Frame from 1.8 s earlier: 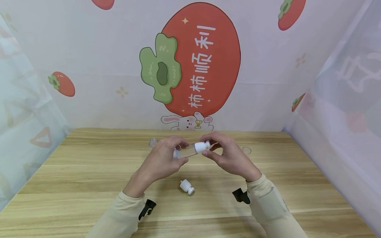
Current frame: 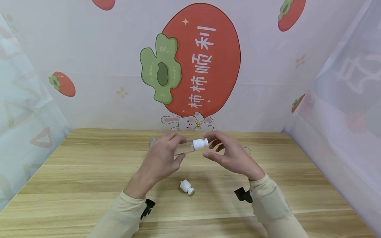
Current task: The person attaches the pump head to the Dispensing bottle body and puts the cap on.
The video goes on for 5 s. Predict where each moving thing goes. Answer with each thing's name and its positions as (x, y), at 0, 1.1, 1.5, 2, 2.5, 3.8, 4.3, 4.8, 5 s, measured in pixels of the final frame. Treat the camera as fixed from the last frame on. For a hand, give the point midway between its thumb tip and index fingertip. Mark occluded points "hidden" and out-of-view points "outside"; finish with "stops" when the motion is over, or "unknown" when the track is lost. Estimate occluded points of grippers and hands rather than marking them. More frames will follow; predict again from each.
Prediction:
right hand: (201, 148) (221, 145) (225, 148) (226, 150) (226, 151) (226, 154) (226, 154) (228, 151) (228, 151)

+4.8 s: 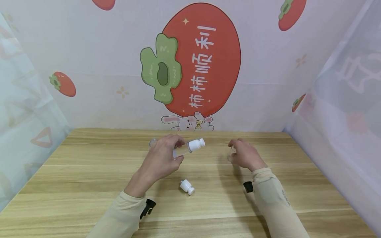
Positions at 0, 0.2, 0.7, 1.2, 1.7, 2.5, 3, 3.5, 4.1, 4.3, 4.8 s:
clear plastic cap: (233, 153) (232, 152) (231, 148) (230, 144) (228, 140) (224, 139) (218, 139) (215, 140) (211, 141) (210, 142) (207, 143)
right hand: (228, 151) (228, 151) (228, 148) (226, 144) (224, 141) (220, 140) (217, 140) (215, 141) (211, 143) (210, 144) (207, 146)

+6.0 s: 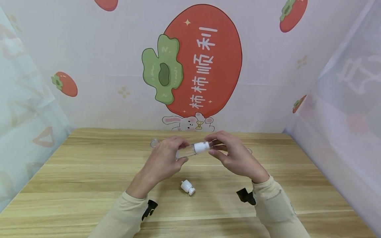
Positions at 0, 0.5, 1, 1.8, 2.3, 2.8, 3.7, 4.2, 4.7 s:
clear dispensing bottle body: (185, 152) (187, 152) (188, 151) (187, 153) (186, 153) (186, 153) (176, 151) (177, 154) (176, 155)
white pump head: (201, 147) (203, 147) (203, 147) (202, 148) (202, 148) (201, 147) (185, 140) (181, 144) (176, 143)
clear plastic cap: (207, 145) (206, 145) (206, 146) (204, 148) (204, 147) (203, 146) (187, 139) (182, 142) (177, 141)
left hand: (185, 154) (187, 153) (189, 154) (189, 155) (189, 155) (189, 155) (179, 149) (177, 152) (174, 151)
right hand: (204, 148) (204, 147) (204, 148) (202, 149) (201, 149) (200, 147) (199, 152) (193, 162) (189, 171)

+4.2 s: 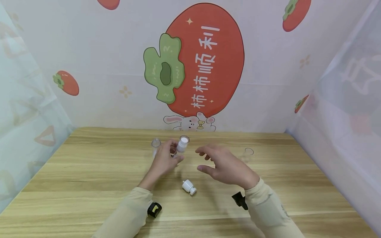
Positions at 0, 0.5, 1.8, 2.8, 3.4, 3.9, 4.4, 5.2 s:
clear plastic cap: (183, 142) (178, 140) stops
clear dispensing bottle body: (156, 147) (156, 147) (156, 147) (156, 147) (157, 148) (157, 148) (157, 148) (159, 134)
left hand: (178, 151) (175, 151) (171, 141) (155, 136) (155, 144) (156, 147) (155, 145) (161, 134)
right hand: (195, 162) (190, 171) (187, 175) (185, 183) (185, 184) (184, 185) (184, 186) (185, 191)

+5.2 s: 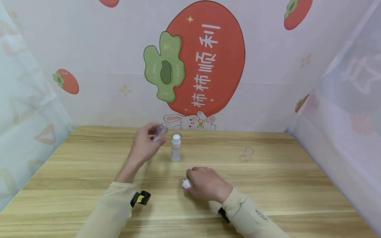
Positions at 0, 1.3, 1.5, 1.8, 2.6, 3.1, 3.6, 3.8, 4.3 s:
clear dispensing bottle body: (160, 133) (171, 138) (172, 138) (175, 141) (182, 146) (186, 150) stops
white pump head: (188, 184) (191, 176) (192, 174) (196, 169) (207, 154) (211, 147) (214, 142) (215, 140) (216, 139)
left hand: (161, 133) (170, 137) (172, 139) (175, 141) (180, 148) (184, 154) stops
right hand: (185, 190) (187, 180) (188, 177) (191, 172) (201, 157) (204, 150) (208, 143) (209, 141) (212, 139)

